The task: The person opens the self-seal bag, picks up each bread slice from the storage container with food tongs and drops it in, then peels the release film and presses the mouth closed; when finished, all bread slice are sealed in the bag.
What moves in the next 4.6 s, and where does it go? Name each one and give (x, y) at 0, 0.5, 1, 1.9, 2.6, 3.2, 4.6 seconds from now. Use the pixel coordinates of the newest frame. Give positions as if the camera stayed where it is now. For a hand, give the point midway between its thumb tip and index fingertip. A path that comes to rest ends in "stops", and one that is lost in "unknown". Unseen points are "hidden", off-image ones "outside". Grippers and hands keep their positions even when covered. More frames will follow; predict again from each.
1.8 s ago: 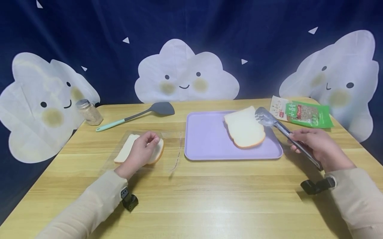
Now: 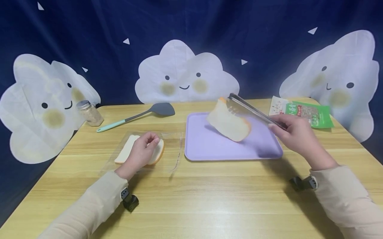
metal food tongs: (262, 116) (252, 122) (256, 127) (254, 133) (249, 135) (232, 155) (217, 160)
white bread slice: (229, 121) (223, 124) (223, 124) (222, 122) (216, 123) (195, 146) (179, 154)
right hand: (268, 123) (261, 126) (262, 131) (259, 134) (255, 139) (235, 158) (220, 163)

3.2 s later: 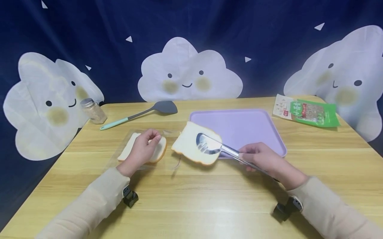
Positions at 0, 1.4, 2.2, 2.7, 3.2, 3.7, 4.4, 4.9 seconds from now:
metal food tongs: (235, 154) (220, 159) (211, 155) (203, 153) (196, 151) (187, 149) (177, 148) (177, 149)
white bread slice: (197, 144) (181, 152) (174, 150) (168, 151) (162, 150) (155, 149) (147, 148) (147, 149)
right hand: (237, 157) (222, 161) (213, 156) (206, 155) (198, 153) (189, 152) (178, 149) (176, 150)

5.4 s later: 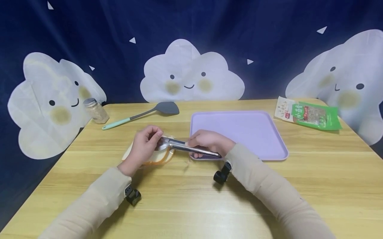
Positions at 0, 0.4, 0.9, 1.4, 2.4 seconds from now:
metal food tongs: (184, 147) (190, 147) (199, 148) (212, 149) (253, 143)
white bread slice: (147, 151) (147, 151) (149, 151) (151, 150) (155, 151)
left hand: (161, 133) (160, 133) (161, 134) (162, 134) (167, 140)
right hand: (185, 149) (192, 150) (201, 150) (216, 151) (255, 146)

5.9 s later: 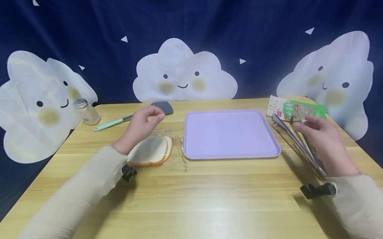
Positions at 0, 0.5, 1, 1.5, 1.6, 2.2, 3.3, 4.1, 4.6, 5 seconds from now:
thin release film strip: (183, 153) (183, 153) (183, 153) (182, 151) (179, 151) (170, 156) (170, 157) (179, 154) stops
left hand: (162, 116) (177, 125) (178, 134) (174, 140) (173, 140) (166, 139) stops
right hand: (299, 119) (225, 121) (187, 132) (178, 137) (177, 138) (172, 139) (173, 140) (169, 135) stops

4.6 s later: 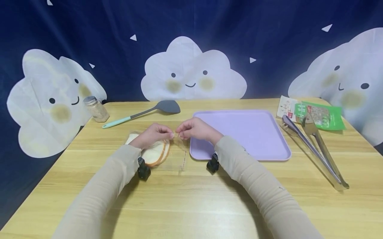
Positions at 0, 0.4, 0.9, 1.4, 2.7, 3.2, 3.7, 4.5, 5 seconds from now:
thin release film strip: (185, 153) (185, 153) (185, 152) (182, 146) (185, 153) (190, 158) (198, 160) (204, 159) (212, 164)
left hand: (172, 137) (172, 137) (172, 137) (170, 135) (169, 131) stops
right hand: (178, 134) (178, 135) (179, 138) (190, 135) (210, 156) (215, 159) (220, 161) (229, 158) (242, 165)

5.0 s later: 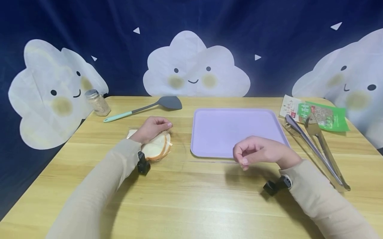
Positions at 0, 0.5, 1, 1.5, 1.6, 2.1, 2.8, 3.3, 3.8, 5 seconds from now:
white bread slice: (151, 145) (151, 145) (151, 145) (151, 145) (151, 145) (151, 145) (152, 145) (151, 143) (150, 137) (179, 120)
white bread slice: (154, 147) (154, 146) (154, 147) (154, 146) (154, 147) (154, 146) (155, 146) (154, 144) (154, 137) (172, 107)
clear self-seal bag: (156, 145) (156, 145) (156, 145) (157, 145) (157, 145) (157, 145) (157, 144) (157, 141) (156, 133) (179, 109)
thin release film strip: (213, 162) (216, 164) (233, 170) (240, 167) (240, 163) (249, 169) (249, 172) (244, 173) stops
left hand: (170, 126) (170, 125) (170, 125) (170, 125) (170, 124) (171, 124) (171, 123) (167, 118) (159, 103) (164, 70)
right hand: (243, 164) (251, 166) (264, 159) (264, 154) (266, 153) (276, 166) (273, 178) (271, 154) (293, 134) (242, 118)

